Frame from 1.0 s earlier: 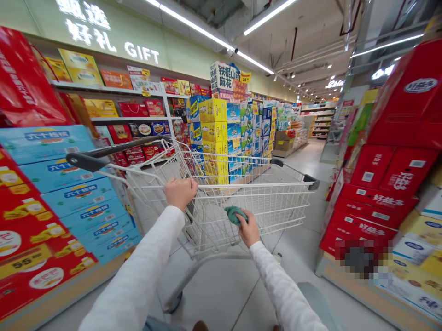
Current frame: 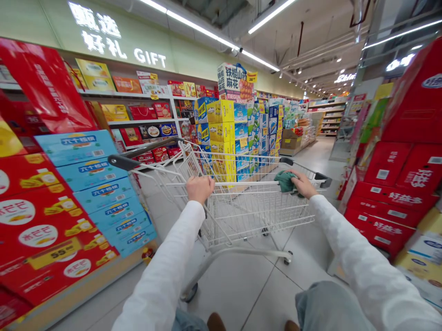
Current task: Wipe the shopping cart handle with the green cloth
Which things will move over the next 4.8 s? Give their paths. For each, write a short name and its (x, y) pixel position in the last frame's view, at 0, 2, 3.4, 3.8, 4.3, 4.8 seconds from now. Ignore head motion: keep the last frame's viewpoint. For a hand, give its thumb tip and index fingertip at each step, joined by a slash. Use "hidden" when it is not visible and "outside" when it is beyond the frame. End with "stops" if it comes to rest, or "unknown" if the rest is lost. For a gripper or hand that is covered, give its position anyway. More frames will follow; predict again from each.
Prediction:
white wire shopping cart: (233, 202) (246, 196) (242, 201) (237, 201) (230, 200) (229, 199)
green cloth: (285, 181) (285, 210) (245, 214) (226, 206) (254, 195) (235, 193)
left hand: (210, 178)/(207, 183) (224, 176)/(220, 172) (235, 209)/(231, 210) (220, 203)/(218, 205) (214, 198)/(212, 202) (209, 193)/(208, 197)
right hand: (291, 180)/(282, 174) (294, 206)/(285, 199) (242, 215)/(238, 212) (223, 206)/(220, 204) (250, 192)/(250, 195) (223, 195)/(225, 200)

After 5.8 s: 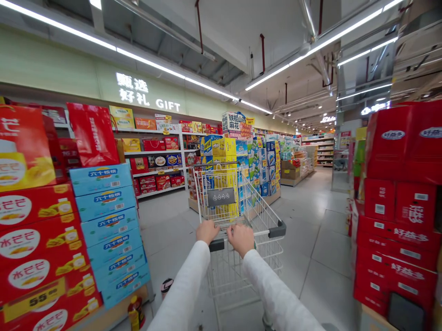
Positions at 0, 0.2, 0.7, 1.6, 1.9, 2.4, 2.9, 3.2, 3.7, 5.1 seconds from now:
green cloth: (242, 223) (250, 237) (239, 226) (254, 246) (254, 250) (260, 282) (265, 256) (268, 245) (268, 246) (246, 251)
left hand: (217, 226)/(215, 231) (217, 225)/(214, 232) (218, 230)/(216, 235) (226, 232)/(219, 234) (228, 232)/(221, 235) (229, 233)/(222, 235) (230, 233)/(222, 234) (231, 233)/(222, 235) (229, 232)/(222, 233) (227, 232)/(221, 234)
right hand: (232, 227)/(233, 233) (230, 226)/(232, 232) (231, 230)/(232, 231) (252, 261)/(248, 248) (255, 261)/(251, 249) (264, 289)/(258, 278) (267, 263)/(261, 253) (270, 254)/(265, 244) (269, 253)/(265, 244) (246, 258)/(242, 249)

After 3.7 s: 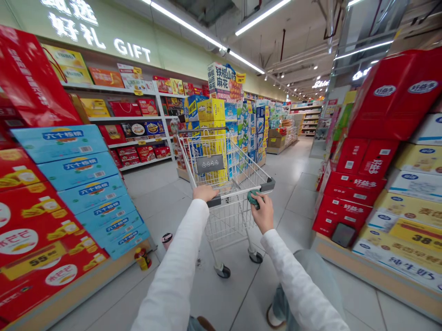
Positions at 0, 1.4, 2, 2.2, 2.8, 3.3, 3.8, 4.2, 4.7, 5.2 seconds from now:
green cloth: (253, 198) (234, 203) (224, 209) (223, 209) (238, 207) (251, 205) (266, 204) (223, 218) (240, 221) (233, 223)
right hand: (254, 203)/(251, 196) (234, 208)/(231, 202) (225, 216)/(218, 210) (226, 217)/(219, 210) (237, 212)/(234, 203) (249, 205)/(251, 200) (267, 200)/(272, 198) (218, 221)/(225, 212) (242, 220)/(240, 211) unknown

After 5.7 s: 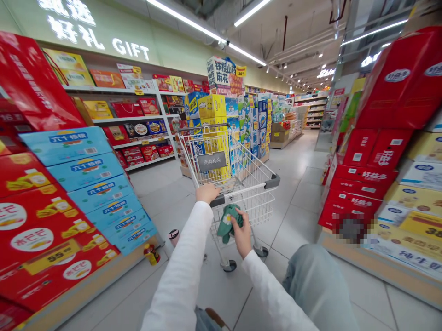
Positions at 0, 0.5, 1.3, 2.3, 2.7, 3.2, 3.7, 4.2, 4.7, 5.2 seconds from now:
green cloth: (229, 222) (268, 200) (277, 197) (280, 197) (245, 217) (221, 236) (271, 205) (216, 231) (287, 198) (224, 216)
right hand: (234, 216)/(237, 209) (274, 197)/(277, 195) (275, 197)/(285, 194) (278, 195)/(285, 193) (245, 216)/(249, 208) (222, 235)/(224, 224) (271, 203)/(277, 199) (220, 233)/(219, 222) (283, 197)/(292, 194) (228, 219)/(226, 207)

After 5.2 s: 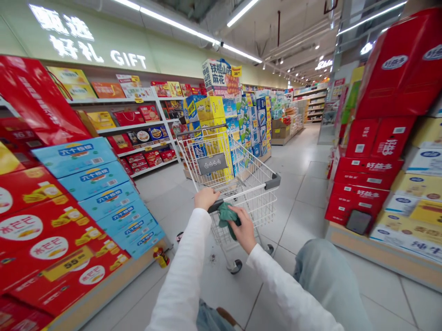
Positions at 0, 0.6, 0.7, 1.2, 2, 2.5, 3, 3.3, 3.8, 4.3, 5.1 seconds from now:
white wire shopping cart: (233, 188) (232, 186) (233, 186) (233, 185) (217, 197) (219, 199) (234, 184) (241, 182) (251, 181) (250, 186) (262, 193)
green cloth: (227, 216) (266, 166) (258, 175) (259, 176) (238, 190) (243, 194) (251, 169) (246, 176) (235, 166) (211, 195) (196, 202)
left hand: (218, 192)/(215, 197) (222, 188)/(222, 186) (233, 195)/(233, 191) (225, 194)/(224, 192) (179, 206)/(167, 196) (169, 202)/(174, 200) (222, 183)/(222, 184) (243, 199)/(233, 200) (225, 198)/(215, 200) (209, 201)/(202, 206) (193, 206)/(191, 206)
right hand: (232, 219)/(229, 207) (268, 172)/(267, 162) (261, 174)/(258, 167) (260, 177)/(258, 170) (241, 193)/(241, 184) (247, 197)/(249, 185) (254, 171)/(252, 164) (247, 181)/(244, 173) (232, 171)/(233, 161) (207, 194)/(206, 189) (190, 206)/(190, 200)

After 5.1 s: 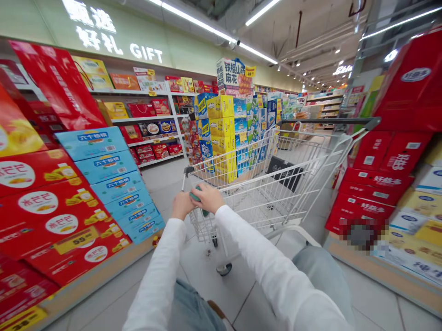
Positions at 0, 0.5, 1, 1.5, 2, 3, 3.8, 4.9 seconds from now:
green cloth: (198, 197) (217, 191) (270, 174) (242, 182) (209, 185) (215, 207) (251, 196) (217, 199)
right hand: (192, 199)/(192, 194) (210, 190)/(211, 186) (262, 170)/(262, 167) (236, 177)/(241, 177) (209, 168)/(206, 174) (202, 195)/(207, 194) (243, 179)/(247, 181) (210, 188)/(214, 189)

